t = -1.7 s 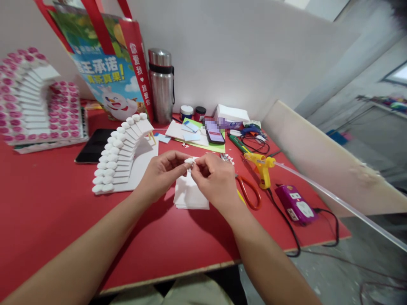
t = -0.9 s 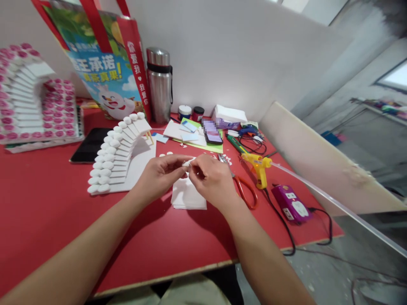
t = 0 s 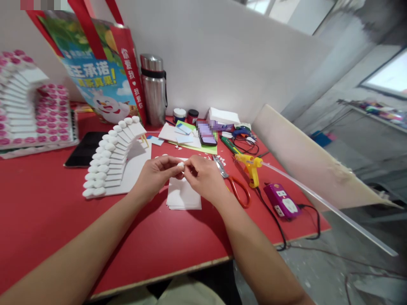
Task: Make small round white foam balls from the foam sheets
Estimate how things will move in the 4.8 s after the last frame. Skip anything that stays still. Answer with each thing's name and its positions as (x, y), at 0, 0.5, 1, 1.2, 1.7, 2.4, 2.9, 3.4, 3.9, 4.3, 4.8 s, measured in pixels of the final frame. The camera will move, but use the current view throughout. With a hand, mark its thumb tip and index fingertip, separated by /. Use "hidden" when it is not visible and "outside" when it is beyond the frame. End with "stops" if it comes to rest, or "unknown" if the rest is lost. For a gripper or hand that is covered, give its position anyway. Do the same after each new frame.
small white foam ball: (181, 167) (182, 165) (173, 167) (179, 167) (180, 167) (178, 164) (179, 166) (180, 167) (178, 163) (175, 157) (175, 159)
yellow hot glue gun: (251, 165) (251, 165) (251, 165) (251, 165) (251, 165) (251, 165) (251, 165) (250, 163) (224, 171) (212, 167) (207, 169)
left hand: (186, 167)/(184, 165) (183, 166)/(184, 165) (176, 173)/(177, 168) (180, 170)/(182, 167) (182, 169)/(179, 164) (180, 166)/(176, 163) (182, 168)/(178, 165) (180, 168)/(178, 164) (180, 164)/(176, 162) (177, 160)/(172, 158) (179, 162)/(174, 159)
right hand: (186, 167)/(186, 172) (188, 160)/(190, 166) (189, 154)/(188, 163) (193, 151)/(189, 164) (183, 165)/(187, 169) (206, 169)/(200, 167) (241, 178)/(241, 177) (240, 165)/(244, 169) (212, 173)/(211, 178) (205, 169)/(201, 175) (200, 174)/(198, 188)

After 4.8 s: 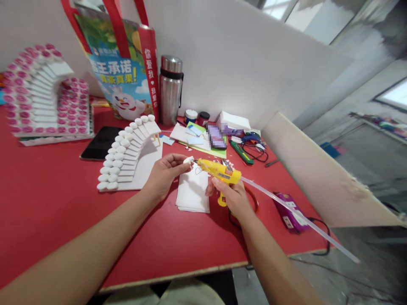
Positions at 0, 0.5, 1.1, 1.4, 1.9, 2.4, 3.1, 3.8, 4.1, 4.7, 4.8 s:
small white foam ball: (188, 160) (190, 161) (191, 161) (191, 162) (190, 160) (190, 162) (192, 162) (192, 163) (193, 164) stops
yellow hot glue gun: (221, 174) (222, 173) (222, 174) (222, 174) (226, 174) (222, 176) (228, 172) (257, 172) (258, 172) stops
right hand: (213, 178)/(209, 192) (213, 177)/(211, 194) (213, 177)/(215, 196) (212, 179)/(215, 198) (216, 177)/(218, 196) (211, 179)/(214, 196) (218, 174)/(218, 193) (247, 172)/(250, 181) (253, 184)/(259, 181) (207, 160)/(201, 158) (204, 164)/(200, 162)

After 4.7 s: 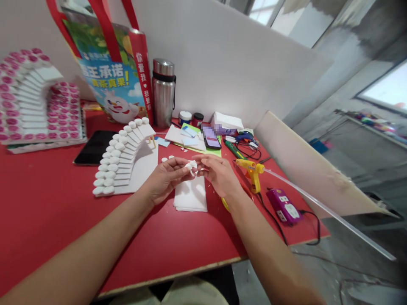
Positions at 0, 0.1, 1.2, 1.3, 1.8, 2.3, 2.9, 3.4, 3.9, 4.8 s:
right hand: (202, 160)/(196, 159) (199, 164)/(195, 162) (199, 171)/(189, 169) (199, 172)/(189, 169) (199, 172)/(189, 170) (194, 171)/(191, 171) (195, 172)/(194, 171) (196, 173)/(194, 172) (200, 167)/(206, 152) (201, 170)/(195, 156)

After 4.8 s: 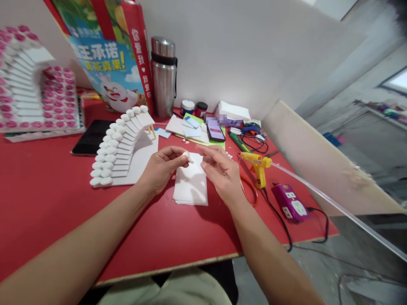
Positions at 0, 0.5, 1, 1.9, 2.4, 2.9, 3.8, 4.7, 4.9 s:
left hand: (189, 157)/(185, 154) (192, 162)/(187, 159) (192, 163)/(188, 159) (190, 160)/(186, 158) (191, 160)/(187, 158) (194, 164)/(191, 161) (189, 158)/(189, 157) stops
right hand: (202, 163)/(196, 147) (238, 150)/(231, 144) (223, 169)/(216, 168) (221, 162)/(222, 166) (219, 163)/(222, 166) (222, 163)/(222, 165) (212, 154)/(217, 132) (203, 165)/(207, 135) (203, 164)/(209, 134)

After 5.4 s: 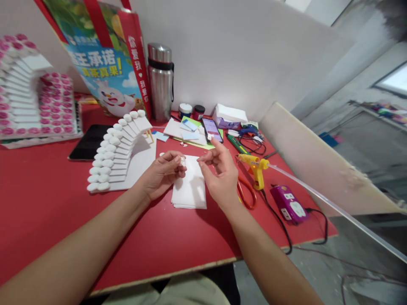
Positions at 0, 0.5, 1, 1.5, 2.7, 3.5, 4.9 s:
small white foam ball: (182, 161) (180, 161) (186, 166) (188, 165) (191, 177) (187, 175) (196, 185)
left hand: (184, 158)/(182, 158) (185, 159)/(181, 161) (187, 161)/(189, 147) (191, 166)/(181, 134) (192, 175)/(203, 162) (187, 174)/(201, 159) (197, 185)/(207, 172)
right hand: (202, 162)/(211, 137) (196, 167)/(206, 140) (198, 168)/(204, 140) (199, 171)/(202, 143) (201, 159)/(205, 162) (220, 149)/(223, 159) (207, 156)/(207, 158)

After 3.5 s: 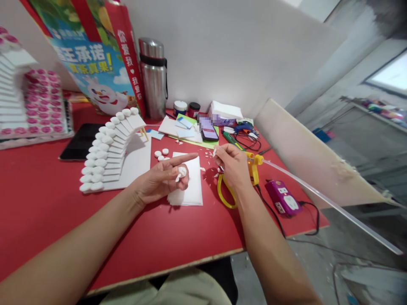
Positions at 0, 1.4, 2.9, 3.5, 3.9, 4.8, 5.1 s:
small white foam ball: (182, 172) (191, 181) (187, 174) (188, 174) (188, 174) (185, 162) (184, 162)
left hand: (182, 171)/(196, 156) (192, 182)/(202, 169) (189, 170)/(188, 170) (189, 170)/(188, 170) (190, 169)/(189, 171) (184, 158)/(178, 157) (187, 164)/(182, 159)
right hand: (215, 146)/(218, 155) (202, 153)/(202, 154) (189, 168)/(195, 173) (188, 169)/(196, 171) (190, 165)/(195, 168) (192, 167)/(186, 159) (192, 166)/(185, 160)

